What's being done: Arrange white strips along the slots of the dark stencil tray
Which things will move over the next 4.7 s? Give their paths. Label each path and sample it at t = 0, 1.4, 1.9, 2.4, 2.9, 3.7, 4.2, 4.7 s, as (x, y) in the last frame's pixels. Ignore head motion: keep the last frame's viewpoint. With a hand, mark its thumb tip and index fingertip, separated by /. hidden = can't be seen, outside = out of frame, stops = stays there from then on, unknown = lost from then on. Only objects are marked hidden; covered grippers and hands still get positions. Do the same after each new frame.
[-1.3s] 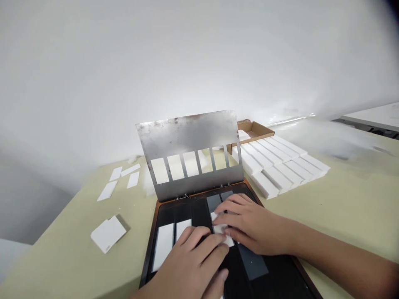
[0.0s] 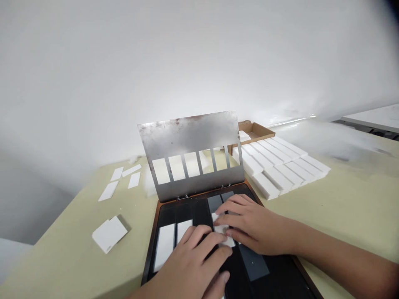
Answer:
left hand: (222, 271)/(233, 257) (223, 271)/(234, 257) (223, 269)/(233, 256) (223, 269)/(233, 257) (219, 270)/(233, 258) (221, 270)/(235, 250) (223, 265)/(229, 241) (220, 262)/(226, 237)
right hand: (229, 232)/(217, 229) (229, 232)/(216, 230) (229, 232)/(217, 229) (229, 232)/(217, 230) (230, 233)/(217, 230) (229, 234)/(216, 229) (230, 231)/(217, 229) (233, 246)/(214, 225)

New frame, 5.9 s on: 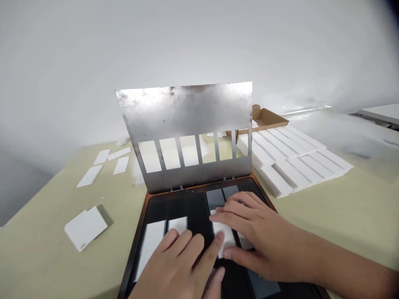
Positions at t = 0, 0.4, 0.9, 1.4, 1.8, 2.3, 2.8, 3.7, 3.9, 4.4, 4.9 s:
white rectangular strip: (223, 233) (224, 232) (223, 232) (224, 232) (223, 232) (224, 235) (226, 218) stops
white rectangular strip: (244, 238) (244, 238) (244, 238) (247, 238) (250, 238) (253, 238) (253, 229) (245, 224) stops
left hand: (217, 261)/(224, 233) (229, 284)/(233, 266) (231, 278)/(234, 253) (229, 281)/(234, 254) (217, 270)/(230, 254) (232, 273)/(236, 262) (251, 251)/(255, 243) (259, 273)/(263, 258) (255, 255)/(255, 242) (261, 273)/(270, 260) (255, 255)/(249, 233)
right hand: (226, 253)/(211, 223) (224, 231)/(211, 222) (223, 223)/(217, 205) (227, 225)/(220, 228) (228, 228)/(221, 230) (249, 199)/(244, 213) (275, 215)/(259, 211) (253, 223)/(234, 209) (252, 239)/(235, 206) (248, 225)/(234, 208) (256, 248)/(234, 210)

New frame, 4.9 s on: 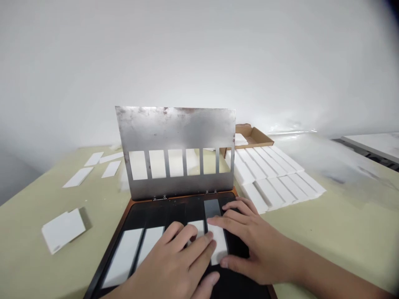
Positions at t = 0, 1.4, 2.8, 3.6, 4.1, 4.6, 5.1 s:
left hand: (220, 271)/(219, 249) (215, 269)/(222, 254) (209, 266)/(223, 255) (208, 265)/(225, 254) (209, 262)/(230, 252) stops
right hand: (224, 264)/(209, 224) (223, 239)/(211, 221) (222, 240)/(217, 244) (221, 240)/(211, 224) (223, 241)/(211, 224) (225, 243)/(211, 224) (225, 244)/(211, 229)

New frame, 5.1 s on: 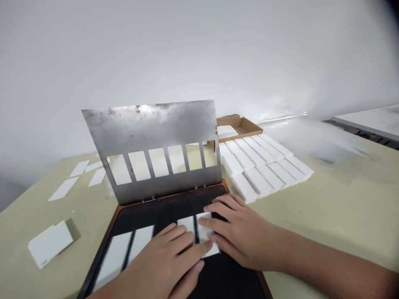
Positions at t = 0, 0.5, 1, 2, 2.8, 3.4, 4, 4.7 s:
left hand: (197, 261)/(219, 247) (198, 260)/(219, 246) (198, 259)/(219, 245) (197, 258)/(220, 246) (199, 258)/(214, 251) (200, 259)/(211, 256) (199, 258)/(216, 247) (199, 257)/(216, 246)
right hand: (214, 238)/(200, 225) (215, 239)/(200, 230) (215, 239)/(202, 229) (218, 246)/(200, 229) (219, 249)/(203, 231) stops

